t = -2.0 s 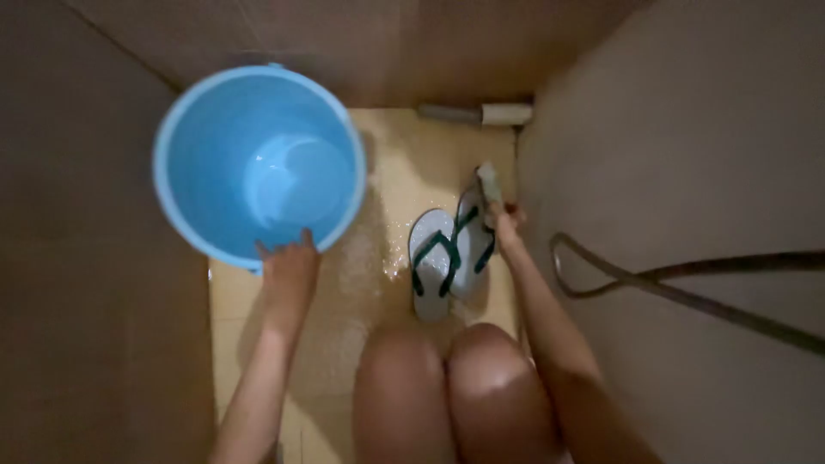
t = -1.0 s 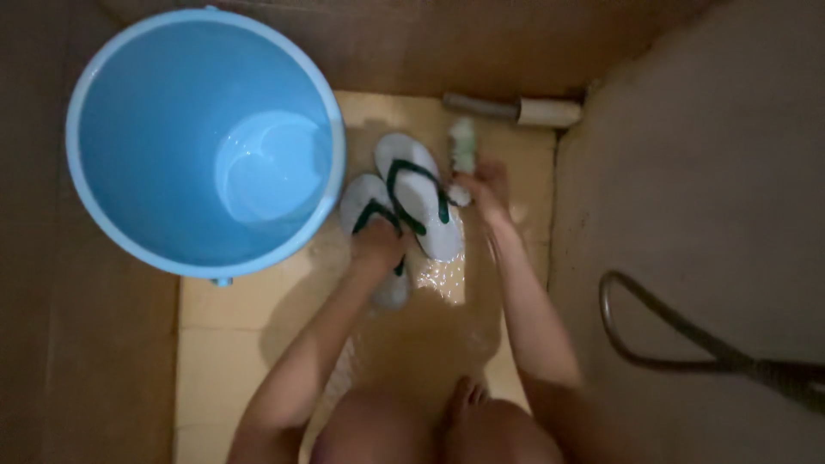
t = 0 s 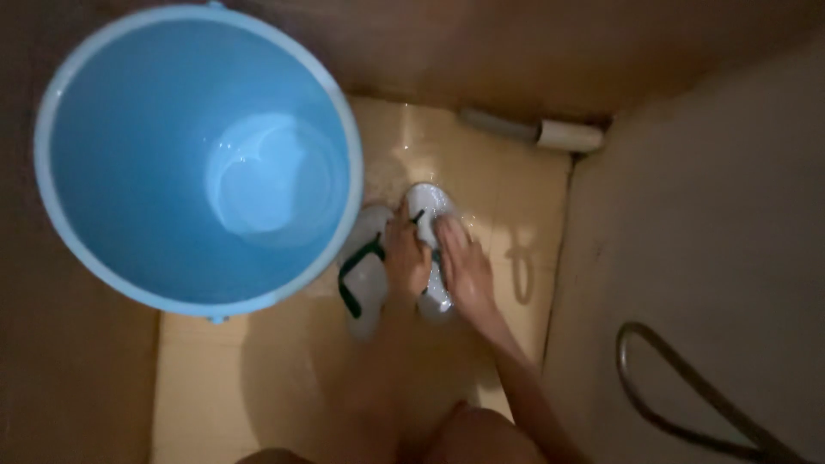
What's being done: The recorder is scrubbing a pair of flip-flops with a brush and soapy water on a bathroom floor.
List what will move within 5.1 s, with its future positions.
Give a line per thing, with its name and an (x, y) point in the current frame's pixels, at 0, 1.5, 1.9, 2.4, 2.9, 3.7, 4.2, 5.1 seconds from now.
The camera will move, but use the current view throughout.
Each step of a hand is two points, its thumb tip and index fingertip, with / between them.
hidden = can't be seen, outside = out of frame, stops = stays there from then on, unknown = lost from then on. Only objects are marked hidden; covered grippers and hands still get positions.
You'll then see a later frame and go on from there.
scrub brush: (449, 245) (430, 188) (436, 309) (435, 264) (420, 315) (437, 230) (438, 256) (444, 222)
left hand: (422, 239)/(418, 227) (415, 243)/(406, 215) (431, 229)/(432, 213) (421, 222)/(422, 204) (424, 221)/(417, 201) (418, 240)/(402, 217) (422, 244)/(406, 220) (425, 250)/(409, 220)
right hand: (445, 253)/(445, 224) (427, 195)/(439, 181) (430, 311)/(432, 287) (425, 278)/(426, 250) (421, 307)/(424, 275) (443, 242)/(450, 221) (432, 253)/(427, 228) (438, 222)/(435, 195)

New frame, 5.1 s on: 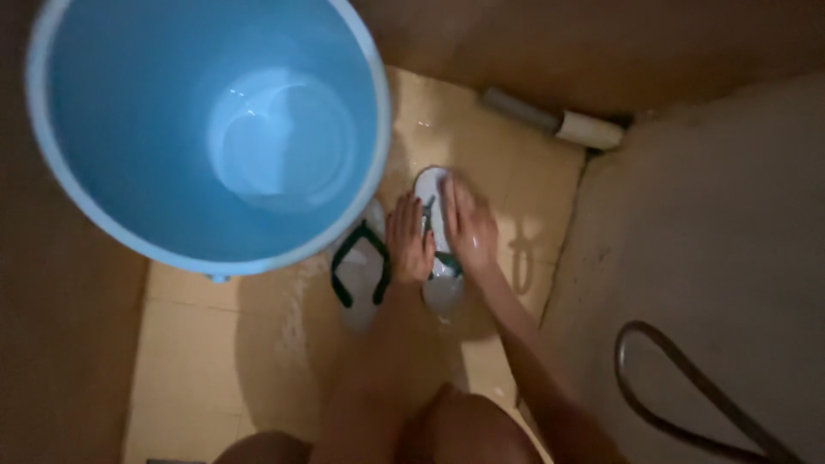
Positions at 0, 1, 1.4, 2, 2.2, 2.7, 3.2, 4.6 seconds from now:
scrub brush: (455, 204) (509, 211) (520, 211) (470, 242) (464, 301) (466, 235) (461, 208) (443, 242)
white and green flip-flop: (440, 242) (450, 240) (466, 242) (445, 236) (439, 241) (439, 233) (442, 230) (449, 234)
left hand: (430, 230)/(418, 197) (483, 236)/(455, 212) (482, 278)/(497, 258) (450, 266)/(452, 254) (442, 270)/(442, 257) (446, 266)/(444, 255) (459, 272)/(446, 238) (400, 251)/(326, 230)
right hand: (448, 203)/(450, 175) (502, 212)/(520, 190) (518, 220)/(541, 191) (464, 251)/(481, 225) (458, 292)/(467, 265) (461, 241)/(466, 217) (450, 225)/(466, 190) (439, 252)/(441, 231)

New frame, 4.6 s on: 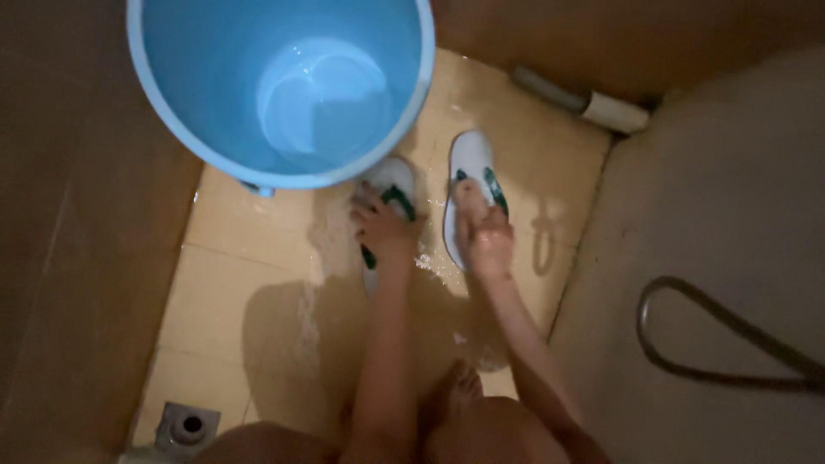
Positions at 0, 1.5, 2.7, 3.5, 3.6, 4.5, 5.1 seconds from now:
scrub brush: (469, 206) (454, 164) (470, 283) (458, 201) (452, 204) (403, 224) (405, 208)
white and green flip-flop: (474, 200) (498, 196) stops
white and green flip-flop: (387, 226) (437, 201) (436, 217) (431, 240) (433, 235) (391, 222) (397, 220)
left hand: (427, 216)/(358, 190) (434, 187)/(419, 160) (457, 211)/(422, 178) (454, 273)/(452, 245) (451, 275)/(453, 243) (408, 259)/(403, 239) (413, 255)/(408, 233)
right hand: (464, 216)/(468, 195) (440, 166)/(457, 138) (468, 291)/(477, 262) (451, 215)/(458, 189) (449, 221)/(457, 197) (416, 229)/(427, 210) (407, 220)/(405, 199)

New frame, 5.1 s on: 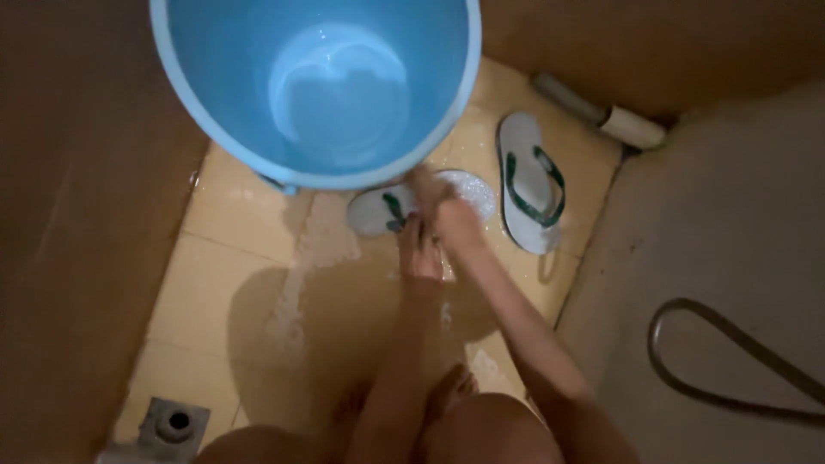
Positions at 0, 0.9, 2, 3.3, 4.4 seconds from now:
scrub brush: (427, 192) (459, 218) (507, 281) (459, 158) (524, 172)
white and green flip-flop: (420, 204) (416, 211) (474, 232) (452, 223) (475, 207)
left hand: (430, 241)/(426, 219) (432, 226)/(432, 215) (463, 194)/(466, 181) (457, 206)/(439, 175) (470, 195)/(460, 163)
right hand: (428, 204)/(427, 183) (463, 220)/(469, 191) (490, 274)/(498, 248) (454, 174)/(467, 143) (512, 185)/(541, 170)

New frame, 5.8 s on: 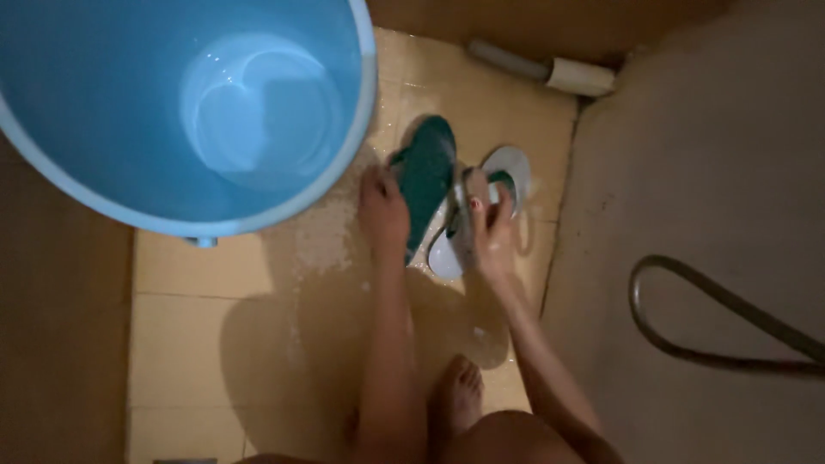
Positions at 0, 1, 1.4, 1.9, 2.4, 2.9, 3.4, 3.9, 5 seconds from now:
scrub brush: (470, 210) (431, 144) (424, 151) (377, 131) (360, 184) (369, 190) (384, 130) (368, 175) (353, 226)
white and green flip-flop: (423, 187) (413, 210) (401, 202) (369, 194) (374, 188) (381, 186) (375, 197) (371, 178) (366, 179)
left hand: (395, 171)/(381, 165) (397, 205)/(388, 197) (402, 242)/(383, 220) (365, 233)/(365, 220) (367, 227)/(365, 226) (369, 223)/(363, 225) (366, 228)/(365, 225) (338, 221)/(363, 224) (350, 204)/(385, 208)
right hand: (476, 204)/(499, 186) (422, 149)/(434, 115) (409, 160)/(433, 135) (366, 140)/(394, 114) (372, 183)/(379, 167) (356, 193)/(386, 172) (368, 138)/(401, 117) (351, 178)/(391, 163) (346, 223)/(379, 202)

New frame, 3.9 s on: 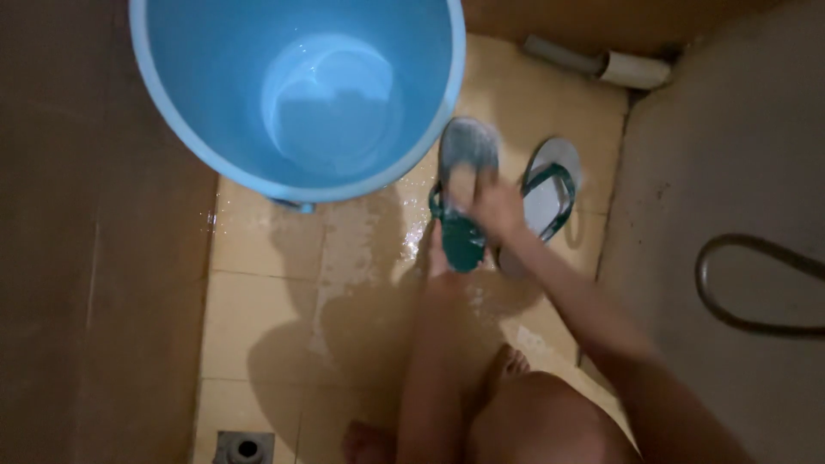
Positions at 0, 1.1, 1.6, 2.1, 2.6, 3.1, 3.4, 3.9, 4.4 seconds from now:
scrub brush: (463, 192) (447, 242) (490, 115) (483, 145) (587, 206) (592, 181) (534, 226) (516, 221) (520, 206)
white and green flip-flop: (541, 205) (541, 205) (541, 205) (541, 205) (541, 205) (522, 183) (521, 202) (516, 202) (515, 207)
white and green flip-flop: (465, 195) (457, 196) (470, 195) (463, 190) (475, 169) (475, 176) stops
left hand: (435, 238)/(458, 240) (442, 220)/(477, 224) (438, 223)/(474, 223) (443, 215)/(472, 219) (496, 226)/(470, 196) (530, 229)/(511, 206) (501, 229)/(500, 233) (501, 227)/(493, 238) (501, 231)/(491, 240)
right hand: (448, 196)/(483, 180) (441, 240)/(472, 219) (473, 112)/(513, 113) (480, 145)/(502, 138) (575, 202)/(579, 195) (570, 191)/(578, 180) (542, 215)/(584, 189) (511, 210)/(547, 193) (514, 199)/(545, 189)

